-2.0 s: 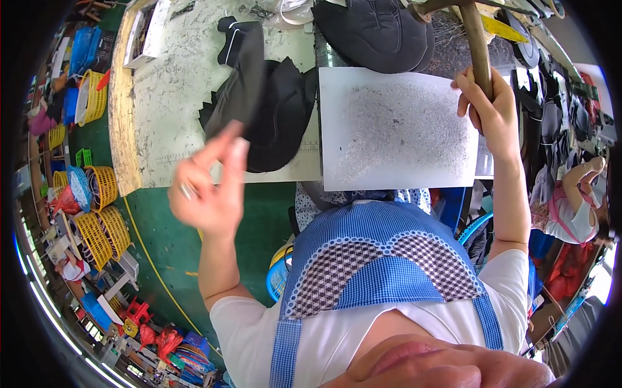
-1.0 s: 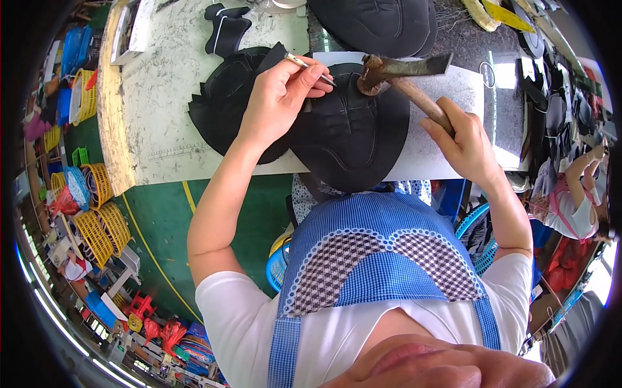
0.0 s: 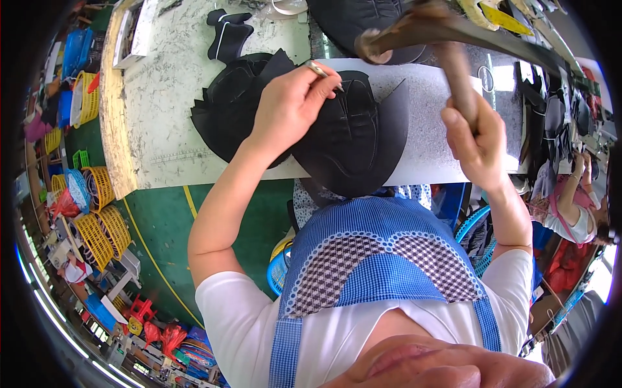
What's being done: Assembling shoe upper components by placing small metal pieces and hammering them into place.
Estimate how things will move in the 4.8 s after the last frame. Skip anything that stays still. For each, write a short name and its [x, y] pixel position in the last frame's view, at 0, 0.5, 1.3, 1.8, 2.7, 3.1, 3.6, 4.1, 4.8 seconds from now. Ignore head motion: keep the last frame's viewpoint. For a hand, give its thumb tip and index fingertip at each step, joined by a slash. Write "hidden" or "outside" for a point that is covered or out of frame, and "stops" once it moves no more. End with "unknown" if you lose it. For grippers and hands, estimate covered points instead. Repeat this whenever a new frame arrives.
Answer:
wooden-handled hammer: [451, 56] [438, 52] [432, 53] [390, 39] [464, 9] [405, 101] [406, 96] [405, 62] [395, 83]
slim metal punch: [324, 75] [311, 68] [320, 68] [292, 71] [299, 235] [285, 74] [298, 83] [302, 78] [309, 82]
black shoe upper: [229, 113] [229, 113] [229, 113] [229, 113] [295, 103] [348, 140] stops
left hand: [339, 80]/[336, 81] [323, 65]/[325, 71] [333, 68]/[330, 71] [319, 78]/[314, 82] [307, 173]/[295, 170] [298, 67]/[299, 80] [305, 81]/[313, 83] [320, 85]/[315, 85] [318, 84]/[307, 85]
right hand: [442, 117]/[447, 117] [438, 109]/[441, 112] [437, 106]/[440, 110] [400, 96]/[419, 99] [450, 43]/[449, 45] [428, 138]/[442, 136] [428, 133]/[441, 135] [415, 116]/[430, 117] [415, 124]/[429, 121]

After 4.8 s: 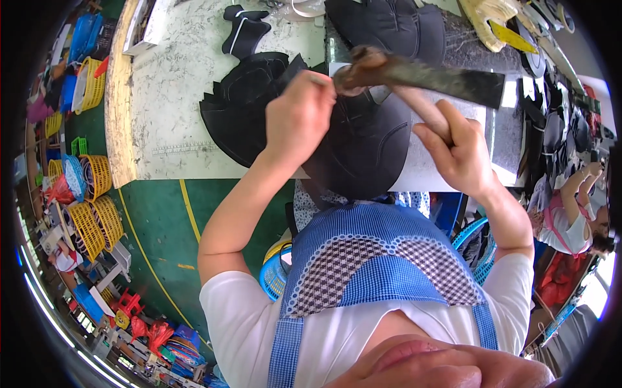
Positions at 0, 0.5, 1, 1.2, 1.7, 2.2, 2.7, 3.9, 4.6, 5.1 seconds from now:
wooden-handled hammer: [406, 90] [415, 104] [414, 111] [415, 109] [431, 82] [451, 75] [436, 50] [492, 42] [425, 111] [424, 102]
slim metal punch: [323, 83] [289, 74] [329, 80] [330, 79] [335, 75] [340, 79] [278, 74] [383, 203] [337, 87] [342, 86]
black shoe upper: [241, 112] [241, 112] [241, 112] [241, 112] [241, 112] [241, 112] [241, 112] [367, 143] [371, 146] [371, 146]
left hand: [331, 86]/[320, 86] [297, 65]/[298, 71] [339, 77]/[341, 82] [339, 76]/[340, 82] [352, 82]/[344, 79] [351, 82]/[347, 83] [299, 80]/[307, 93] [379, 196]/[365, 193] [346, 86]/[349, 92] [364, 99]/[355, 97]
right hand: [423, 130]/[437, 129] [431, 143]/[444, 147] [433, 144]/[446, 147] [433, 144]/[446, 146] [433, 130]/[444, 133] [451, 123]/[455, 128] [433, 107]/[437, 112] [480, 92]/[478, 101] [441, 146]/[452, 149] [435, 144]/[451, 145]

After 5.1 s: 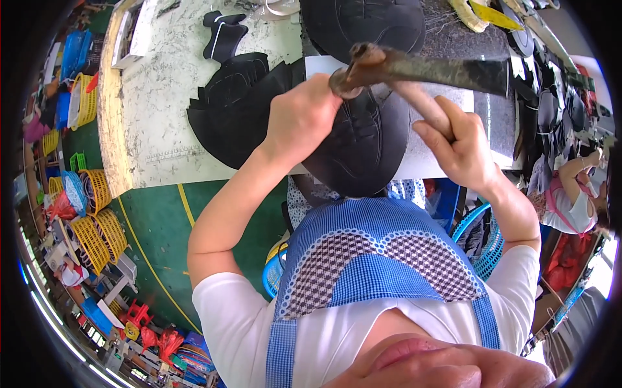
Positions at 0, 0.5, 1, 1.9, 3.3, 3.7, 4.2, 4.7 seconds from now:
wooden-handled hammer: [404, 87] [444, 64] [440, 60] [438, 54] [408, 40] [369, 32] [546, 76] [533, 127]
slim metal punch: [320, 79] [326, 78] [313, 72] [317, 71] [278, 79] [318, 151] [364, 47] [390, 186]
black shoe upper: [356, 138] [356, 138] [356, 138] [356, 138] [356, 138] [357, 139] [410, 72] [362, 26]
left hand: [343, 90]/[335, 90] [340, 83]/[336, 82] [321, 69]/[325, 75] [326, 67]/[326, 73] [305, 92]/[289, 101] [322, 145]/[304, 152] [364, 73]/[329, 62] [379, 190]/[376, 168]
right hand: [419, 128]/[437, 129] [442, 117]/[449, 121] [438, 112]/[440, 116] [435, 108]/[438, 112] [414, 93]/[427, 100] [377, 96]/[387, 89] [499, 101]/[507, 103] [508, 153]/[508, 159]

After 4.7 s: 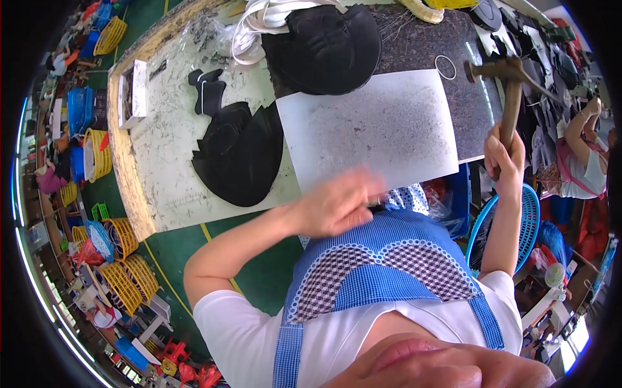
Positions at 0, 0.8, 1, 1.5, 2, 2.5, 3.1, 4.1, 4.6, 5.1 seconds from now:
wooden-handled hammer: [511, 102] [440, 59] [438, 63] [371, 127] [409, 75] [391, 78] [461, 82] [373, 77] [434, 96] [330, 88]
slim metal punch: [377, 199] [184, 241] [344, 230] [282, 137] [294, 130] [289, 124] [311, 125] [284, 118] [310, 122] [295, 203]
black shoe upper: [239, 155] [206, 161] [318, 168] [322, 174] [322, 174] [322, 174] [322, 174] [322, 174] [322, 174] [328, 172]
left hand: [366, 204]/[361, 185] [228, 201]/[221, 211] [342, 217]/[331, 216] [288, 131]/[298, 130] [305, 134]/[303, 132] [294, 121]/[297, 122] [319, 130]/[308, 130] [294, 115]/[294, 118] [313, 127]/[304, 125] [299, 193]/[278, 204]
right hand: [491, 137]/[494, 143] [438, 103]/[444, 114] [434, 120]/[442, 129] [397, 155]/[411, 154] [402, 144]/[408, 136] [403, 127]/[413, 129] [408, 146]/[413, 139] [382, 129]/[394, 125] [393, 147]/[400, 133] [354, 148]/[358, 131]

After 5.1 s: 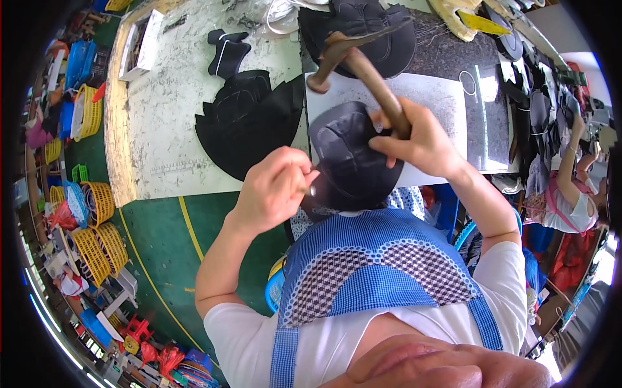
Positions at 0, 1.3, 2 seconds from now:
wooden-handled hammer: [366, 75] [387, 122] [401, 94]
slim metal punch: [306, 186] [280, 102] [303, 110]
black shoe upper: [354, 157] [363, 47] [363, 47]
left hand: [311, 176]/[290, 184] [304, 110]/[303, 119] [318, 113]/[316, 114]
right hand: [379, 139]/[384, 124] [412, 149]/[427, 147] [420, 140]/[432, 141]

